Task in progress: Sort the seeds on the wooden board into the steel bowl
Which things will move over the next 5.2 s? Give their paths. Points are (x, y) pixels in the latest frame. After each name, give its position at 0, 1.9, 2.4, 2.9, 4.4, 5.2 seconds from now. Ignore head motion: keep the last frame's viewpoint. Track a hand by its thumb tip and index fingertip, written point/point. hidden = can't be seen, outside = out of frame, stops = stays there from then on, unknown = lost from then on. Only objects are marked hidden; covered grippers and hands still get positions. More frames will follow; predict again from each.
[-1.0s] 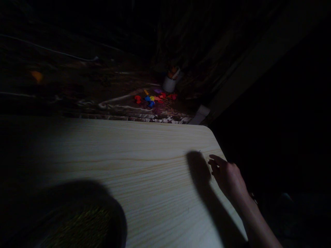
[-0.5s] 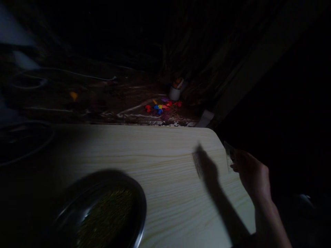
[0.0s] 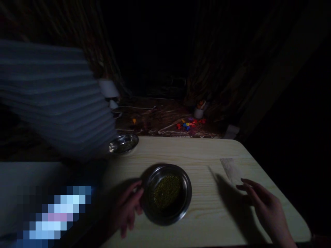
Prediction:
clear plastic scraper: (233, 174) hidden hidden (198, 141) (189, 146) (192, 151)
small steel bowl of mixed seeds: (123, 144) (123, 144) (169, 145) hidden (188, 143) (188, 143)

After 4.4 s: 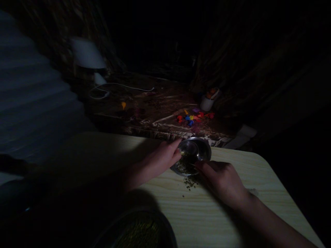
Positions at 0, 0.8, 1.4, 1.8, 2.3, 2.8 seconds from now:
clear plastic scraper: (193, 165) (197, 175) (198, 179) (197, 175) (200, 171) (222, 178)
right hand: (202, 170)/(197, 167) (207, 181)/(200, 174) (208, 185)/(198, 180) (207, 182)/(200, 174) (209, 181)/(203, 174) (231, 184)/(225, 177)

